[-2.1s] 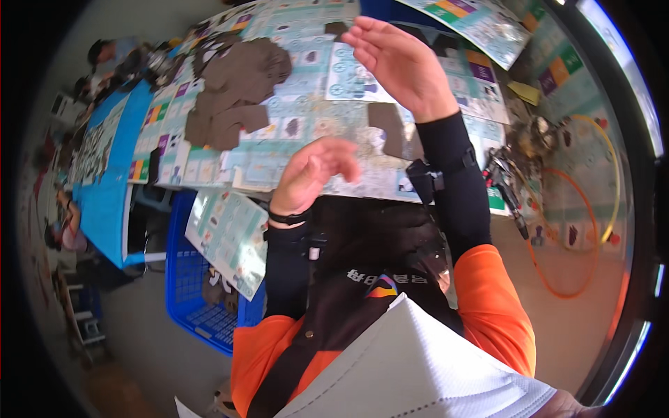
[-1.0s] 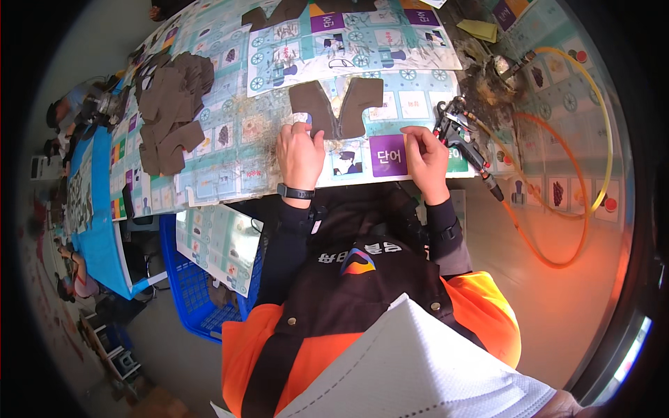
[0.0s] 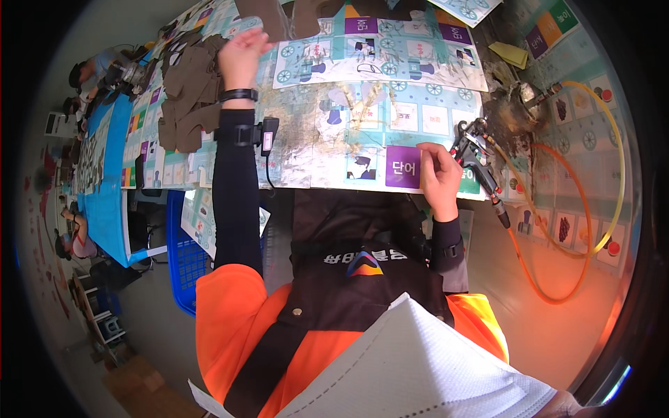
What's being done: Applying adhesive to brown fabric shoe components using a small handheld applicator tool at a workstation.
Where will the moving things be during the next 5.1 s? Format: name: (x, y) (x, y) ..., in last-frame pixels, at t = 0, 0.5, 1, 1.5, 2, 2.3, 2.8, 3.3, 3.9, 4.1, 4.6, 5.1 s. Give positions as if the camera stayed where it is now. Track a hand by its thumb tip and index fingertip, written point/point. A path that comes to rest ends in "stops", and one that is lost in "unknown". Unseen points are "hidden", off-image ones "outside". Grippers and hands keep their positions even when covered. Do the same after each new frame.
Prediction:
brown V-shaped fabric piece: (289, 20) (299, 61) (297, 67) stops
brown V-shaped fabric piece: (192, 125) (192, 125) (198, 126) (198, 117) (342, 131) (364, 121) stops
black adhesive spray gun: (474, 157) (474, 157) (474, 157) (474, 157) (474, 157) (474, 157) (474, 157) (479, 151) (381, 79) (375, 77) (379, 82) (382, 86)
left hand: (265, 37)/(262, 31) (278, 68)/(278, 63) (198, 111)/(182, 106) (191, 104)/(183, 101) (322, 125)/(323, 115) (340, 99)/(336, 95) (334, 98)/(311, 80) (287, 142)/(288, 135) (292, 147)/(294, 141) stops
right hand: (426, 152)/(422, 147) (427, 153)/(423, 148) (440, 155)/(434, 150) (429, 159)/(424, 152) (363, 123)/(366, 116) (384, 111)/(393, 117) (424, 125)/(444, 121) (486, 176)/(487, 144) (393, 97)/(391, 94) (386, 91)/(390, 93) (391, 99)/(393, 98) (398, 103)/(399, 100)

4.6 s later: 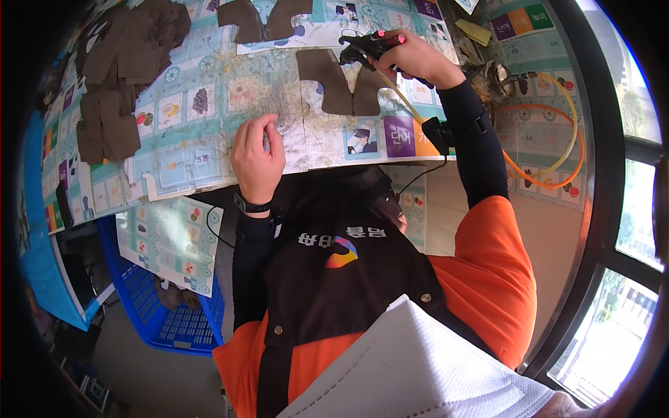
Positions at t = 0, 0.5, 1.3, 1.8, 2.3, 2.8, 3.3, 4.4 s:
black adhesive spray gun: (373, 48) (374, 53) (384, 83) (385, 102) (395, 91) (404, 69) (408, 72) (451, 118)
right hand: (381, 66)/(380, 64) (387, 70)/(383, 67) (395, 101)/(388, 95) (400, 122)/(391, 110) (407, 111)/(402, 104) (411, 89)/(414, 88) (414, 93)/(418, 96) (450, 129)/(460, 108)

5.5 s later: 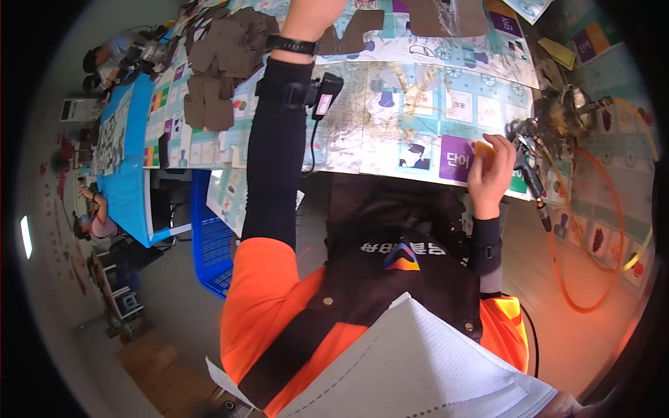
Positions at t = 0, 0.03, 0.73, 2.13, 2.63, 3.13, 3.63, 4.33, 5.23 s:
brown V-shaped fabric piece: (445, 20) (445, 20) (430, 36) (387, 31) stops
brown V-shaped fabric piece: hidden hidden hidden hidden hidden hidden (228, 48) (367, 117) (411, 102)
left hand: outside outside (445, 60)/(456, 66) (354, 34)/(341, 37) (344, 25)/(328, 26) (238, 42)/(230, 13) (242, 51)/(242, 48) (330, 120)/(329, 109) (389, 88)/(359, 63)
right hand: (485, 157)/(487, 136) (484, 157)/(487, 137) (483, 150)/(483, 134) (474, 152)/(471, 139) (476, 154)/(474, 138) (484, 150)/(481, 139) (488, 145)/(485, 135) (395, 127)/(397, 113) (454, 88)/(469, 90)

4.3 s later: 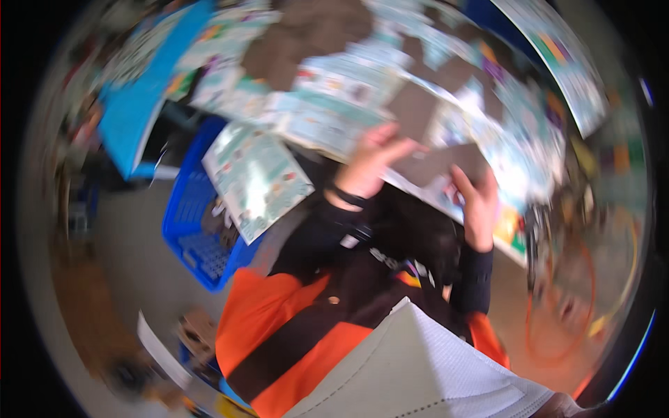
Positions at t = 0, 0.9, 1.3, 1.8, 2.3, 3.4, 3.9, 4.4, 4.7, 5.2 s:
brown V-shaped fabric piece: (431, 148) (458, 150) stops
black adhesive spray gun: (537, 232) (537, 232) (529, 221) (515, 147) (493, 122) (494, 139) (495, 155) (493, 172) (494, 172) (511, 160)
left hand: (403, 137)/(403, 125) (447, 130)/(431, 96) (388, 130)/(388, 114) (382, 136)/(387, 131) stops
right hand: (454, 169)/(457, 157) (496, 153)/(506, 160) (526, 239)/(540, 219) (512, 165)/(509, 159) (494, 138)/(494, 138) (496, 158)/(495, 151) (496, 175)/(493, 167) (495, 193)/(492, 181) (491, 193)/(492, 181) (508, 181)/(507, 177)

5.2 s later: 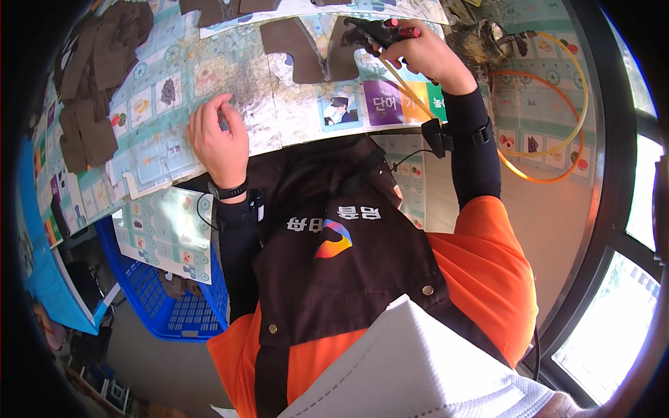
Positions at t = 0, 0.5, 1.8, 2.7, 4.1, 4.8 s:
brown V-shaped fabric piece: (321, 57) (321, 57) (317, 57) outside outside outside
black adhesive spray gun: (380, 33) (387, 17) (438, 72) (450, 87) stops
left hand: (226, 103)/(228, 95) (225, 104)/(226, 96) (265, 44)/(261, 12) outside (94, 58)/(77, 55) (100, 51)/(85, 40)
right hand: (391, 57)/(388, 53) (380, 29)/outside (437, 86)/(447, 66) (400, 100)/(403, 86) (397, 87)/(408, 83) outside

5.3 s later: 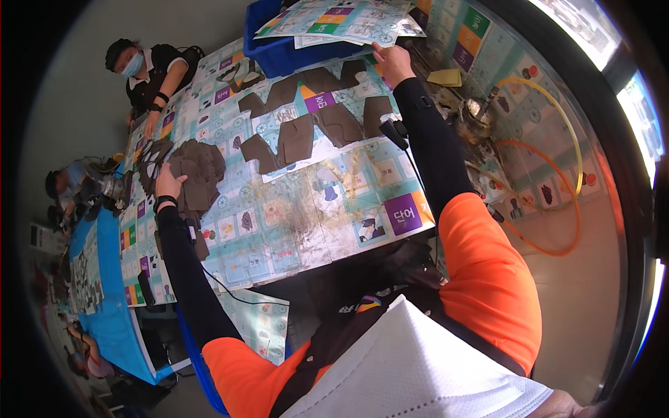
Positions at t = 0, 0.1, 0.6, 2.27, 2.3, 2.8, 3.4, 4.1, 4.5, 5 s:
brown V-shaped fabric piece: hidden (188, 177) (175, 189) (275, 248) (293, 251) (344, 227) (338, 185) (337, 194) stops
black adhesive spray gun: (487, 207) (487, 207) (487, 207) (487, 207) (487, 207) (487, 207) (487, 207) (443, 172) (445, 171) (443, 164)
printed picture poster sheet: (340, 20) (365, 41) (365, 41) (365, 41) (365, 41) (365, 41) (365, 41) (365, 41) hidden hidden
left hand: (184, 170)/(168, 155) (179, 178)/(164, 168) (160, 190)/(152, 184) (257, 257)/(248, 234) (271, 257)/(263, 234) (311, 227)/(302, 204) (310, 174)/(297, 169) (209, 311)/(203, 275) (179, 385)/(168, 340) (165, 389)/(149, 351)
right hand: (387, 46)/(388, 39) (373, 55)/(377, 47) (382, 102)/(380, 78) (365, 242)/(349, 247) (359, 222)/(341, 221) (382, 213)/(381, 208) (360, 155)/(372, 146) (442, 168)/(448, 165) (455, 177)/(462, 172) (451, 160)/(456, 154)

